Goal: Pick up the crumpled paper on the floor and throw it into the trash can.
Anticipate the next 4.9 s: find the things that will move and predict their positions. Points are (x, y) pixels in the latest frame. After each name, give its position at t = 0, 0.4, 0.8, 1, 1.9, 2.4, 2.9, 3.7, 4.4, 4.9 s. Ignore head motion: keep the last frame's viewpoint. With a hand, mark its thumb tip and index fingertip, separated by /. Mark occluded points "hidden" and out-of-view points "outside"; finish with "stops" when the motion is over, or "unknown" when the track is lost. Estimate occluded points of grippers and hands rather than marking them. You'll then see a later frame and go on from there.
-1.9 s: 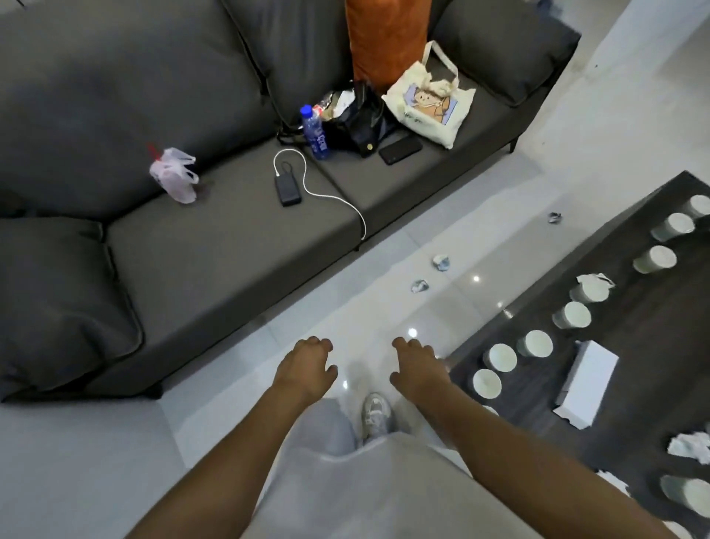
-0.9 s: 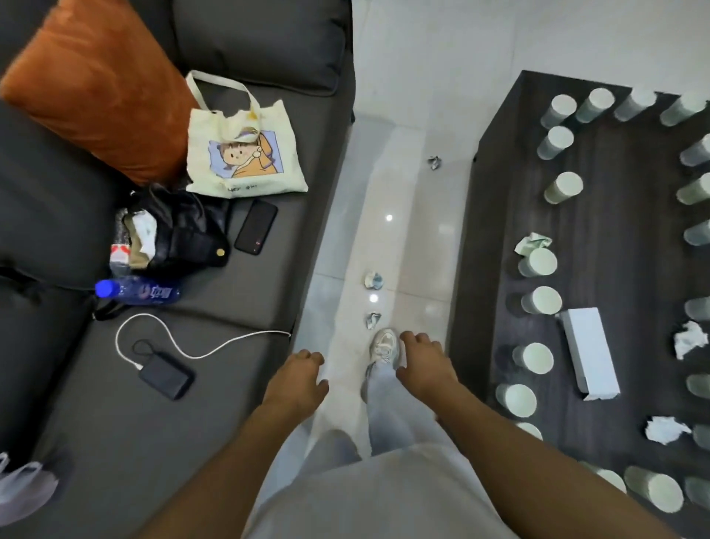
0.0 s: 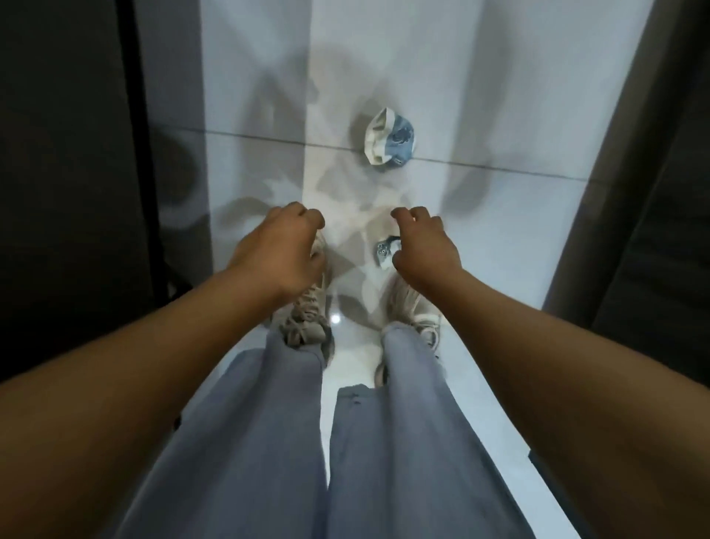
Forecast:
small crumpled blue-white paper: (387, 251) (374, 244) (379, 202) (361, 200) (309, 137) hidden hidden hidden hidden hidden
round crumpled blue-white paper: (389, 139) (389, 139) (389, 139) (389, 139) (381, 151) hidden hidden hidden hidden hidden
left hand: (320, 248)/(321, 220) (345, 253)/(349, 217) (368, 251)/(378, 151) (359, 235)/(364, 158) (314, 162)/(298, 94) unknown
right hand: (406, 248)/(397, 214) (388, 244)/(384, 231) (359, 213)/(375, 218) (347, 206)/(363, 203) (389, 168)/(379, 141) unknown

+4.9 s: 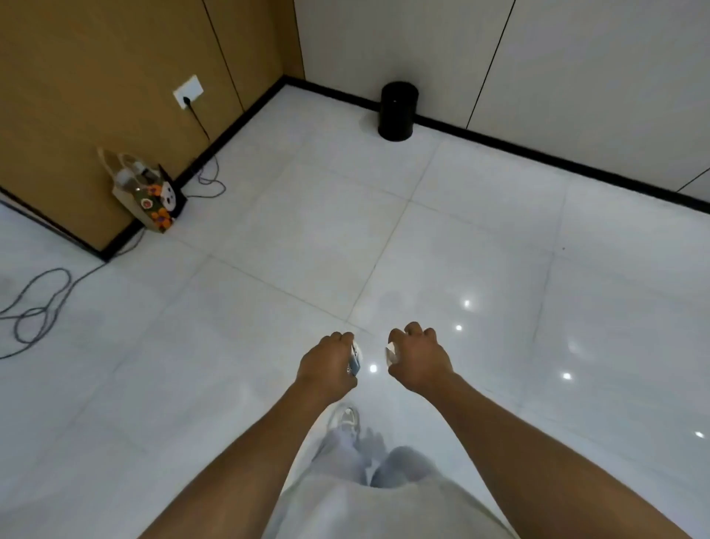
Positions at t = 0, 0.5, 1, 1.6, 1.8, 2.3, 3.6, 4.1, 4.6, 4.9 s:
small crumpled blue-white paper: (354, 359) (379, 190) (383, 94) (379, 29) (380, 16) (375, 26) hidden hidden hidden hidden
round crumpled blue-white paper: (392, 353) (411, 198) (409, 95) (405, 35) (408, 20) (401, 28) hidden hidden hidden hidden
left hand: (353, 374)/(351, 347) (378, 196)/(379, 176) (385, 98)/(385, 84) (380, 31)/(378, 22) (381, 16)/(380, 9) (378, 27)/(376, 21) (411, 57)/(418, 56) (427, 79)/(435, 83) (459, 110)/(470, 117) (480, 138)/(486, 146)
right hand: (393, 360)/(393, 338) (413, 203)/(412, 194) (409, 99)/(411, 97) (404, 38)/(408, 38) (406, 24)/(410, 22) (399, 32)/(406, 30) (411, 67)/(421, 68) (426, 93)/(437, 99) (448, 124)/(460, 136) (462, 152)/(473, 169)

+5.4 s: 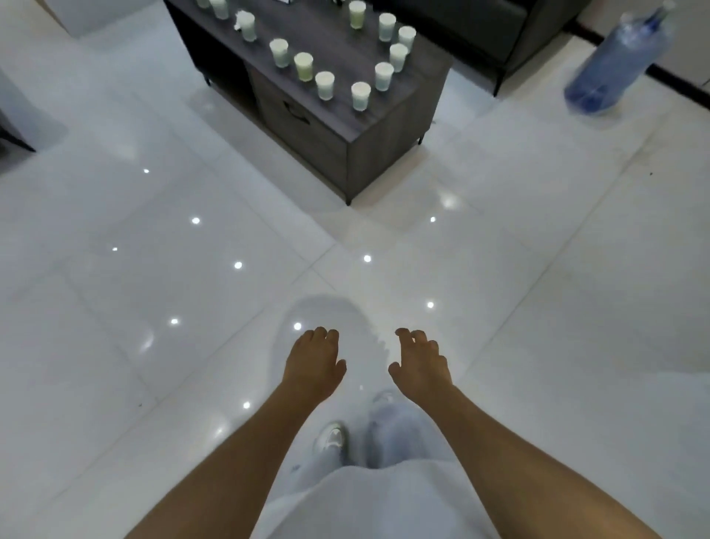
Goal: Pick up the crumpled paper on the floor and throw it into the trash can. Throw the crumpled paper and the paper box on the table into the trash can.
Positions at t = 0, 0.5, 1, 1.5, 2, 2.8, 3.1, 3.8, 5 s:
crumpled white and blue paper ball: hidden (431, 118) (431, 118) (431, 118) (431, 118) (431, 118) (431, 118) (428, 120) outside
left hand: (344, 352)/(335, 331) (465, 194)/(453, 183) (493, 82)/(482, 75) (520, 12)/(507, 11) outside (475, 7)/(462, 15) (456, 66)/(445, 70) (437, 112)/(428, 115) outside
right hand: (398, 360)/(401, 328) (502, 199)/(502, 178) (525, 84)/(524, 71) (557, 13)/(553, 4) outside outside (458, 62)/(447, 63) (431, 119)/(424, 117) outside

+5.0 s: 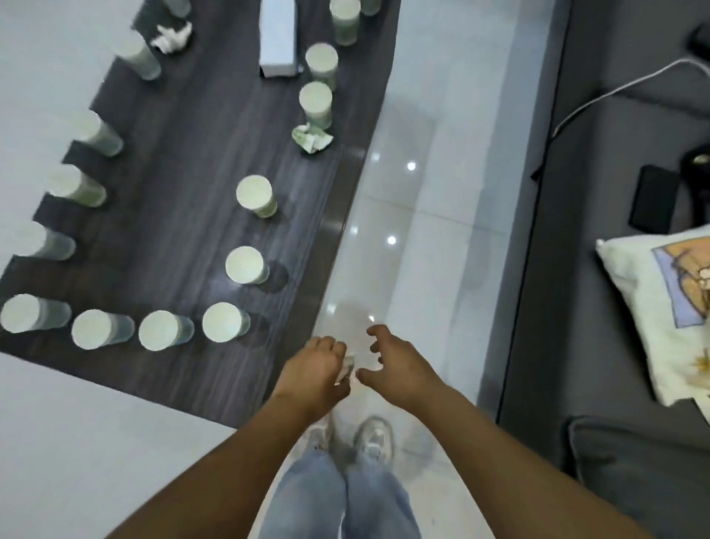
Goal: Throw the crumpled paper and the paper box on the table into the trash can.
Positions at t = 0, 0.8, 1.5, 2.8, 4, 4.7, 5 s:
crumpled white and blue paper ball: (345, 369) (247, 172) (252, 148) (190, 177) outside outside outside
crumpled green-white paper: (312, 138) (312, 138) (306, 143) (252, 147) outside outside outside
left hand: (352, 373)/(346, 345) (251, 164)/(239, 164) (260, 141)/(246, 146) (197, 168)/(182, 178) outside outside outside
right hand: (353, 368)/(364, 326) (306, 155)/(307, 134) (305, 167)/(296, 134) (251, 142)/(245, 137) outside outside outside

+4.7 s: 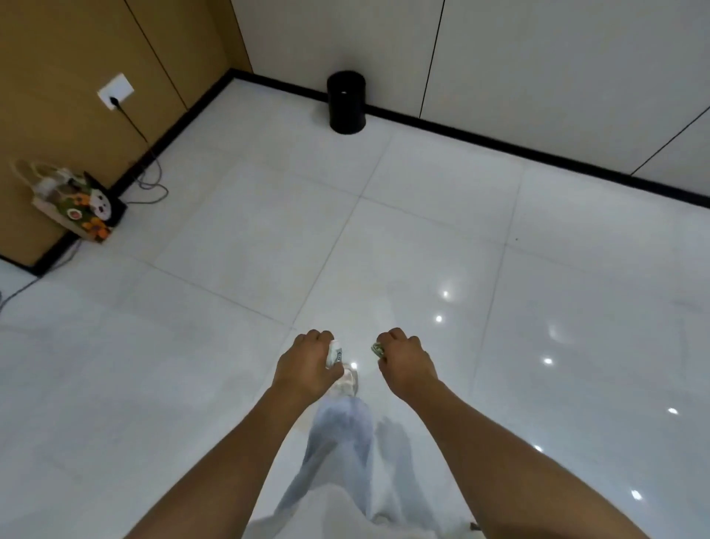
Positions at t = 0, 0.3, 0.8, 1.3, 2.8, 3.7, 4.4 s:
crumpled white and blue paper ball: (334, 356) (326, 210) (356, 66) (326, 4) (340, 25) hidden hidden
crumpled green-white paper: (378, 349) (360, 208) (377, 60) outside hidden hidden hidden
left hand: (342, 358)/(332, 340) (333, 211)/(326, 201) (359, 65)/(353, 64) (331, 1)/(324, 0) (343, 23)/(339, 23) outside outside
right hand: (388, 355)/(382, 340) (369, 216)/(364, 209) (385, 65)/(378, 66) (352, 3)/(348, 8) (351, 29)/(356, 27) outside outside

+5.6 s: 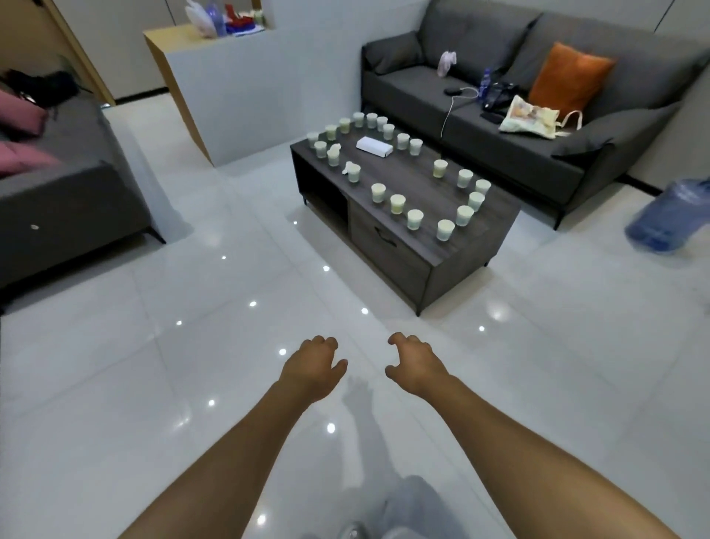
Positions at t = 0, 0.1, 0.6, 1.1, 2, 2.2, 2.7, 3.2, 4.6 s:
stained crumpled white tissue: (347, 168) (347, 168) (347, 168) (347, 168) (347, 168) (347, 168) (348, 166) (346, 151) (322, 133)
left hand: (345, 354)/(335, 338) (349, 318)/(338, 307) (349, 200)/(342, 199) (311, 146)/(308, 148) (324, 113)/(324, 116) (326, 117)/(326, 121) (338, 136)/(340, 138) (340, 145)/(347, 142) (321, 132)/(323, 130)
right hand: (390, 364)/(392, 340) (390, 330)/(392, 309) (379, 199)/(380, 190) (335, 151)/(338, 147) (346, 125)/(350, 127) (344, 132)/(349, 135) (347, 164)/(353, 165) (349, 148)/(352, 148) (338, 150)/(337, 148)

